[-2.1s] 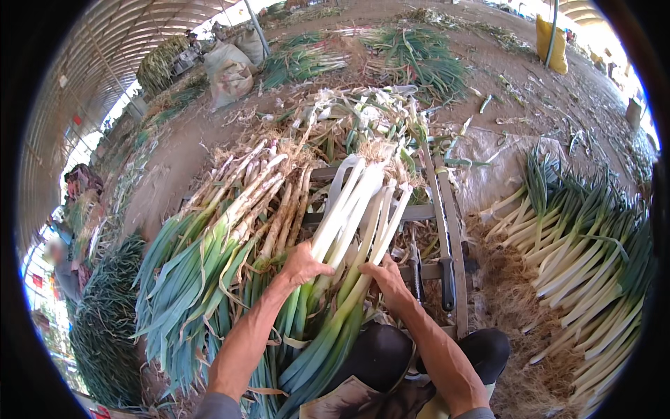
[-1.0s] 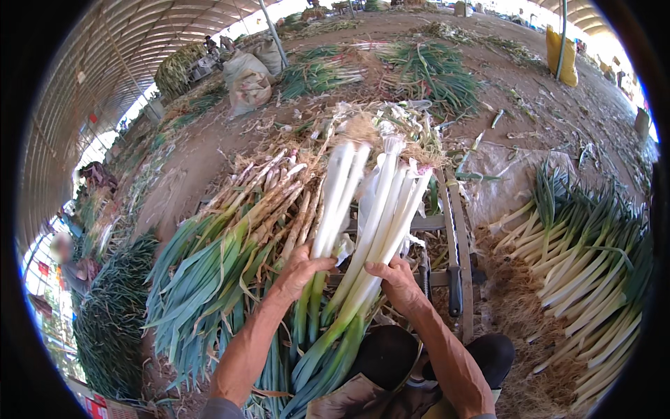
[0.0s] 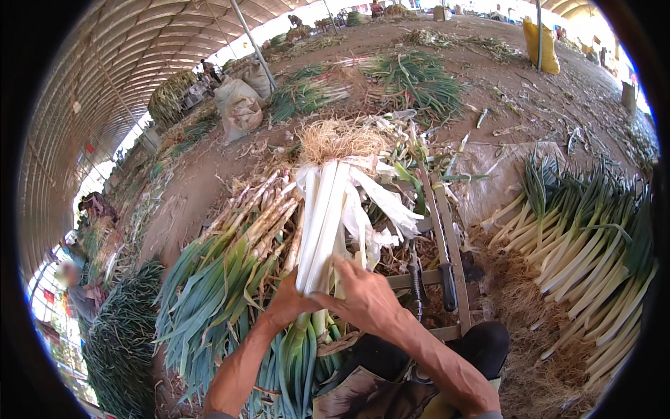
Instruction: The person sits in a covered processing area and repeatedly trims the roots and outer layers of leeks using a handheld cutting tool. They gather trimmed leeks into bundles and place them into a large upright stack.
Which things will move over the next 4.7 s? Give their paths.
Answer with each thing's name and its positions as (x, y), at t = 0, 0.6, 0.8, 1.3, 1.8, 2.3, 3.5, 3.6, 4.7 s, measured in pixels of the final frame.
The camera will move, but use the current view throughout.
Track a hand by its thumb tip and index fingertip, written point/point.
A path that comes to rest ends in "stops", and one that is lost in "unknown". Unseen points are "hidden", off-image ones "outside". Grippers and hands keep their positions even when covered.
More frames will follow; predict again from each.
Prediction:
bundle of peeled leeks: (314, 281) (333, 302) (333, 307) (292, 314) (313, 317) (291, 327) (309, 335) stops
handful of leek skins: (382, 209) (412, 233) (448, 182) (368, 297) (385, 232) (461, 205) (425, 194) (421, 199) (438, 156)
left hand: (329, 302)/(319, 267) (340, 333)/(325, 296) (342, 342)/(332, 302) (295, 349)/(305, 313) (319, 348)/(320, 309) (295, 354)/(299, 320) (307, 360)/(314, 329) (304, 360)/(312, 327) (304, 367)/(316, 332)
right hand: (319, 295)/(344, 252) (422, 171)/(419, 168) (473, 127)/(471, 134) (348, 250)/(355, 211) (380, 178)/(381, 175) (484, 161)/(478, 154) (444, 169)/(435, 164) (437, 180)/(427, 174) (414, 153)/(430, 123)

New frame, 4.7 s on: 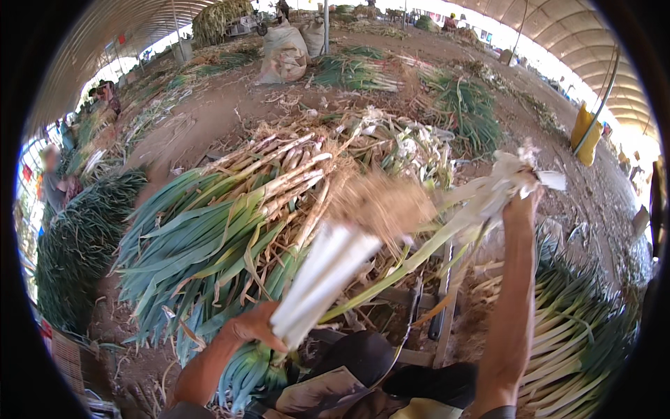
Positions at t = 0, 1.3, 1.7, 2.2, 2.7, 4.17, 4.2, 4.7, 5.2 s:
bundle of peeled leeks: (293, 319) (185, 216) (158, 216) (137, 106) (184, 107) (225, 20) outside (353, 31) (405, 325)
handful of leek skins: (487, 199) (319, 307) (312, 305) (412, 288) (472, 59) hidden hidden hidden hidden
left hand: (282, 353)/(301, 318) (172, 307)/(257, 193) (149, 298)/(207, 165) (117, 60)/(173, 20) (194, 86)/(210, 66) outside outside (425, 55)/outside (433, 371)/(447, 359)
right hand: (466, 185)/(488, 165) (296, 293)/(291, 270) (305, 295)/(305, 287) (429, 274)/(428, 273) (460, 59)/(455, 53) (319, 337)/(320, 337) (320, 338)/(322, 338) (378, 339)/(401, 287) (440, 417)/(475, 374)

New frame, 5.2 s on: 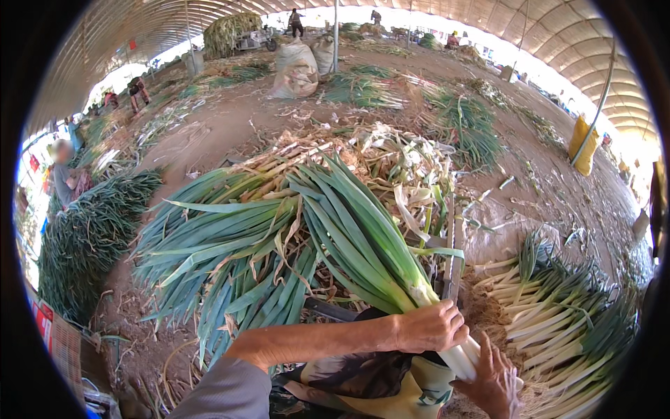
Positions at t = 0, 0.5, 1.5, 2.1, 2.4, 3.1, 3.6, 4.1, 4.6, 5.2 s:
bundle of peeled leeks: (417, 293) (433, 292) (440, 304) (445, 316) (465, 318) hidden hidden hidden hidden hidden
left hand: (444, 334)/(455, 321) (420, 315)/(438, 300) (416, 265)/(415, 237) (416, 308)/(430, 299) (455, 306)/(461, 289) (501, 337)/(520, 313) (440, 270)/(446, 251) (401, 270)/(407, 258) (393, 277)/(400, 264) (389, 275)/(396, 266)
right hand: (454, 382)/(482, 333) (453, 381)/(478, 345) (455, 389)/(483, 354) (444, 391)/(473, 351) (457, 388)/(493, 357) unknown

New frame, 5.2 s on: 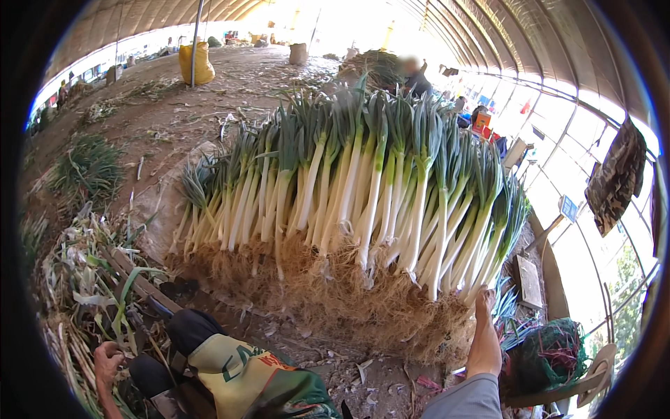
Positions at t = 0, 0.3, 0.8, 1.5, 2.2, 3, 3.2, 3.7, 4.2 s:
handheld trimming tool with hose: hidden hidden (136, 319) (144, 316) (146, 325) (122, 322) (134, 337) stops
left hand: (121, 355)/(119, 343) (122, 357)/(118, 345) (141, 371)/(134, 362) (163, 384)/(161, 378) (159, 364)/(150, 363) (85, 352)/(74, 350) (105, 389)/(89, 384) unknown
right hand: (485, 288)/(485, 292) (490, 262)/(498, 265) (229, 263)/(234, 231) (159, 338)/(146, 312) (150, 341)/(158, 324) (136, 336)/(133, 317) (146, 351)/(146, 331) (148, 352)/(146, 328) (150, 352)/(148, 324)

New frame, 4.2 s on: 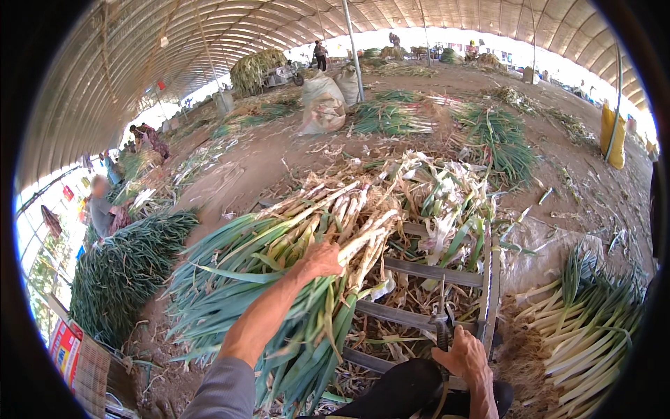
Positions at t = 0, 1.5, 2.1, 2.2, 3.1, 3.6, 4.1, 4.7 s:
handheld trimming tool with hose: (444, 330) (442, 331) (441, 331) (449, 332) (443, 330) (440, 332) (425, 349) (408, 332)
thick unpeeled leek: (327, 262) (339, 276) stops
small leek with green leaves: hidden (367, 281) (362, 276) (372, 277) (336, 96) hidden hidden hidden
long leek with curved leaves: hidden (397, 300) (397, 300) (397, 300) (397, 300) (397, 300) (387, 313) (388, 303)
left hand: (334, 270)/(329, 258) (354, 282)/(370, 264) (376, 273)/(363, 277) (376, 272)/(365, 274) (352, 80)/(336, 72) (388, 301)/(384, 281) (377, 317)/(370, 305) (388, 310)/(376, 308)
right hand: (432, 353)/(458, 335) (435, 354)/(459, 338) (434, 353)/(460, 332) (435, 354)/(461, 333) (434, 354)/(462, 331) (433, 353)/(450, 341) (425, 371)/(442, 358) (408, 351)/(427, 339)

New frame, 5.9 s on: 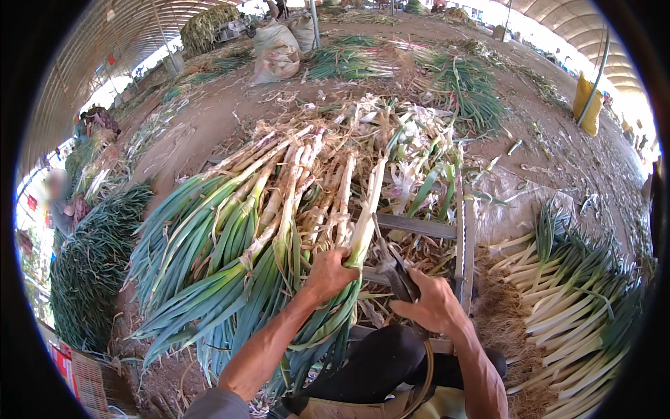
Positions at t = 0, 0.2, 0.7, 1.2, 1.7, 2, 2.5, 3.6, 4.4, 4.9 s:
handheld trimming tool with hose: (398, 278) (417, 304) (420, 317) (415, 270) (422, 297) (398, 309) (384, 291) (389, 240) (399, 314) (393, 292)
long leek with curved leaves: (357, 257) (380, 270) (384, 285) (387, 275) (390, 288) (394, 277) stops
slender leek: (343, 236) (343, 236) (343, 236) (343, 236) (343, 236) (360, 270) (352, 266) (365, 262) (362, 271) (362, 265)
left hand: (359, 269)/(348, 253) (381, 276)/(368, 263) (380, 283)/(373, 271) (383, 284)/(378, 275) (381, 293)/(375, 295) (361, 294)/(356, 285) (356, 277)/(345, 260) (357, 267)/(355, 260) (352, 275)/(347, 268) (358, 280)/(348, 270)
right hand: (396, 305)/(412, 287) (415, 331)/(432, 313) (423, 344)/(440, 328) (413, 289)/(431, 277) (421, 318)/(437, 306) (407, 336)/(422, 321) (390, 316)/(406, 300) (388, 258)/(404, 249) (409, 337)/(424, 324) (400, 315)/(415, 300)

